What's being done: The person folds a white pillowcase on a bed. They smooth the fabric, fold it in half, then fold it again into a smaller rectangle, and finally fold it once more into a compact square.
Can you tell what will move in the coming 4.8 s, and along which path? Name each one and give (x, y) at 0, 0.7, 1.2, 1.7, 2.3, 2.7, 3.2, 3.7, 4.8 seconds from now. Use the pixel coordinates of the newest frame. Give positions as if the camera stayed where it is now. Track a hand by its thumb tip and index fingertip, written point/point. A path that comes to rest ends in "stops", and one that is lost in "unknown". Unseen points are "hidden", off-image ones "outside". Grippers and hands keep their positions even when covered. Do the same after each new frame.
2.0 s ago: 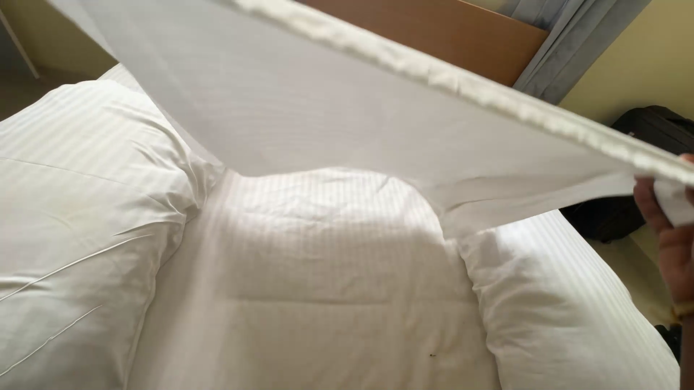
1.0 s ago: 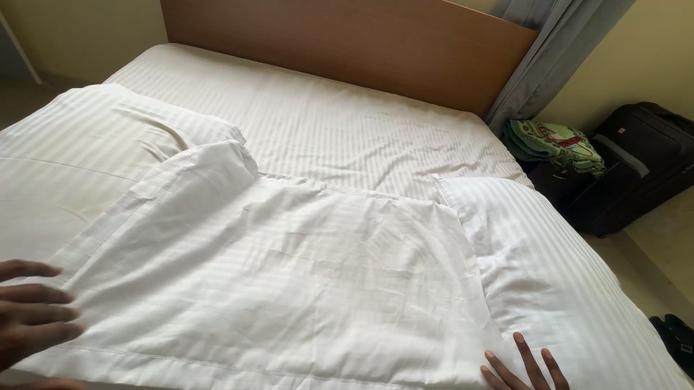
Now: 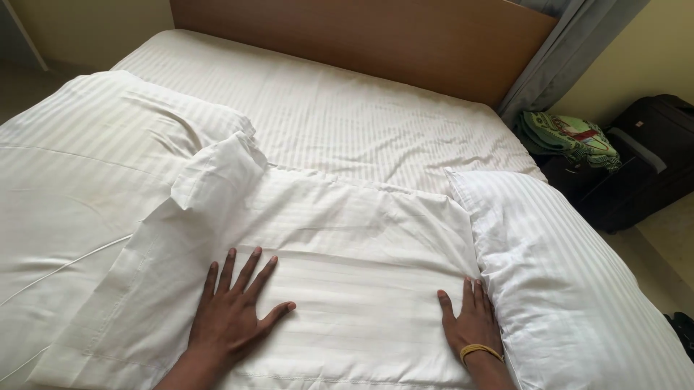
white pillowcase: (293, 282) (300, 277) (296, 280) (299, 276) (324, 275) (318, 270) (326, 266) (325, 269) (324, 279)
left hand: (293, 311)/(273, 258) (291, 306)/(273, 256) (290, 308)/(272, 258) (302, 299)/(279, 249) (272, 262)/(242, 222) (370, 283)/(356, 243) (310, 224)/(281, 190) (301, 204)/(292, 178) (343, 293)/(335, 254)
right hand: (437, 290)/(467, 274) (460, 263)/(476, 250) (312, 297)/(324, 260) (387, 273)/(411, 249) (386, 277)/(408, 251) (386, 273)/(408, 247) (385, 274)/(407, 248) (386, 274)/(406, 245) (407, 322)/(416, 279)

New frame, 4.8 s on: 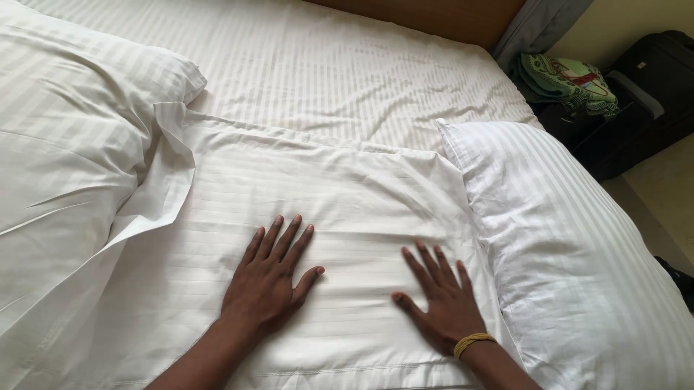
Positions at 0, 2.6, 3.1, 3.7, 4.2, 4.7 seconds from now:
white pillowcase: (298, 255) (317, 241) (317, 241) (322, 230) (346, 241) (337, 220)
left hand: (319, 271)/(309, 226) (315, 143)/(312, 143) (328, 137)/(309, 131) (297, 76)/(301, 69) (191, 65)/(195, 49) (138, 109)/(124, 99)

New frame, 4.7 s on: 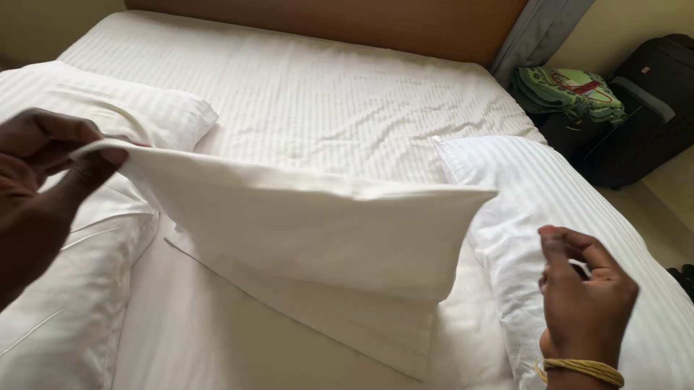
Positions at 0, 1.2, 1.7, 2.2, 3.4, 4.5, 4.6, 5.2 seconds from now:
white pillowcase: (314, 244) (302, 298) (276, 215) (324, 197) (309, 266) stops
left hand: (114, 154)/(102, 145) (152, 289)/(152, 290) outside unknown
right hand: (537, 230)/(538, 231) (412, 273)/(398, 259) (577, 216)/(599, 208) (590, 209)/(594, 204) (437, 339)/(442, 311) (379, 297)/(403, 252) (331, 304)/(339, 260) (374, 290)/(407, 256)

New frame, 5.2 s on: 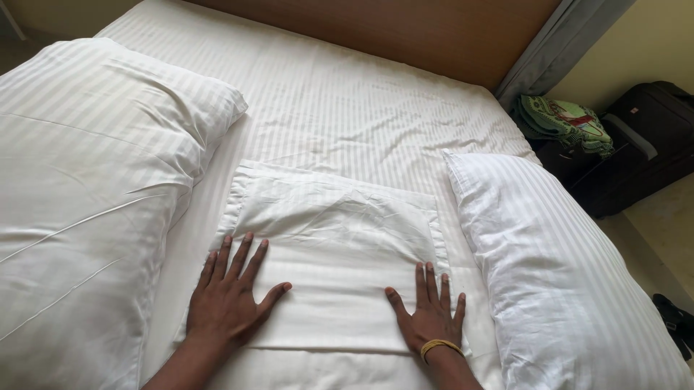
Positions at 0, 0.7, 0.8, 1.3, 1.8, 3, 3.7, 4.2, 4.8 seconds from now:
left hand: (292, 282)/(269, 231) (300, 274)/(283, 224) (286, 269)/(266, 219) (326, 264)/(319, 226) (320, 234)/(299, 201) (304, 213)/(283, 177) (322, 211)/(305, 177) (285, 202)/(267, 164) (291, 267)/(271, 220)
right hand: (387, 289)/(420, 261) (369, 277)/(395, 246) (387, 272)/(416, 246) (337, 269)/(348, 236) (359, 242)/(375, 216) (375, 225)/(396, 203) (346, 215)/(365, 190) (381, 220)/(408, 197) (375, 265)/(392, 234)

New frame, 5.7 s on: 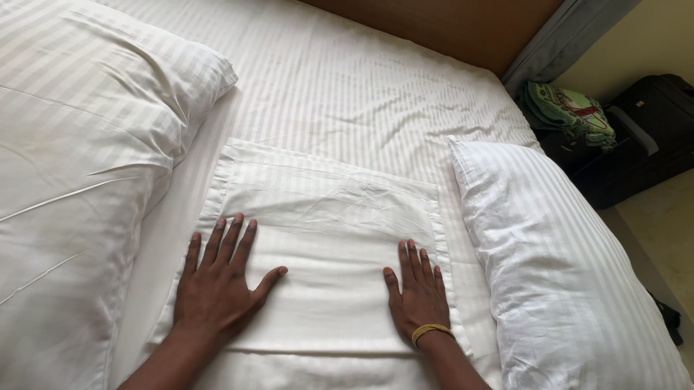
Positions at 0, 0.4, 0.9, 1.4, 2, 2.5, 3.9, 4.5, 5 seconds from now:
white pillowcase: (323, 251) (323, 251) (323, 251) (323, 251) (314, 242) (304, 236) (260, 243) (260, 245) (265, 235)
left hand: (284, 275)/(253, 219) (312, 278)/(294, 237) (311, 276)/(280, 226) (375, 325)/(353, 274) (458, 227)/(452, 218) (388, 218)/(391, 178) (220, 193)/(236, 151) (212, 197)/(227, 157) (257, 209)/(249, 176)
right hand: (387, 270)/(404, 242) (326, 285)/(342, 247) (412, 281)/(440, 260) (434, 326)/(463, 306) (416, 323)/(423, 275) (403, 321)/(406, 274) (177, 330)/(178, 319) (169, 337)/(172, 330) (186, 349)/(171, 338)

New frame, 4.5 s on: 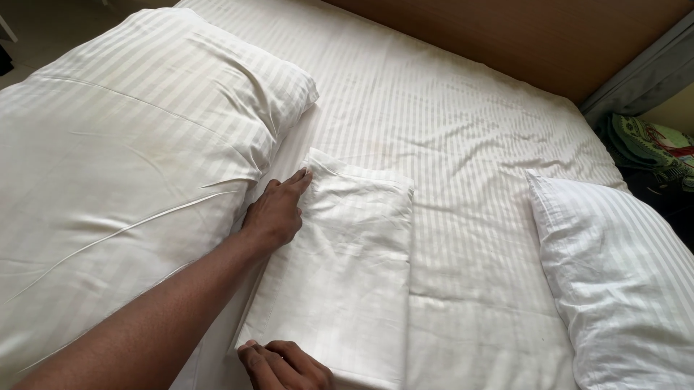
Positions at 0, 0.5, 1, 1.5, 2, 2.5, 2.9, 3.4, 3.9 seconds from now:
white pillowcase: (342, 271) (348, 262) (348, 262) (348, 262) (348, 262) (348, 262) (348, 262) (345, 248) (381, 265)
left hand: (292, 215)/(309, 175) (336, 231)/(330, 197) (356, 270)/(336, 228) (356, 286)/(348, 238) (360, 304)/(337, 232) (364, 300)/(335, 232) (369, 303)/(336, 230) (380, 302)/(345, 234) (328, 313)/(248, 311)
right hand: (247, 354)/(250, 347) (258, 367)/(245, 354) (348, 346)/(342, 332) (361, 318)/(396, 281) (357, 294)/(368, 249) (329, 282)/(321, 237) (361, 223)/(363, 190) (403, 191)/(416, 195) (460, 201)/(463, 207)

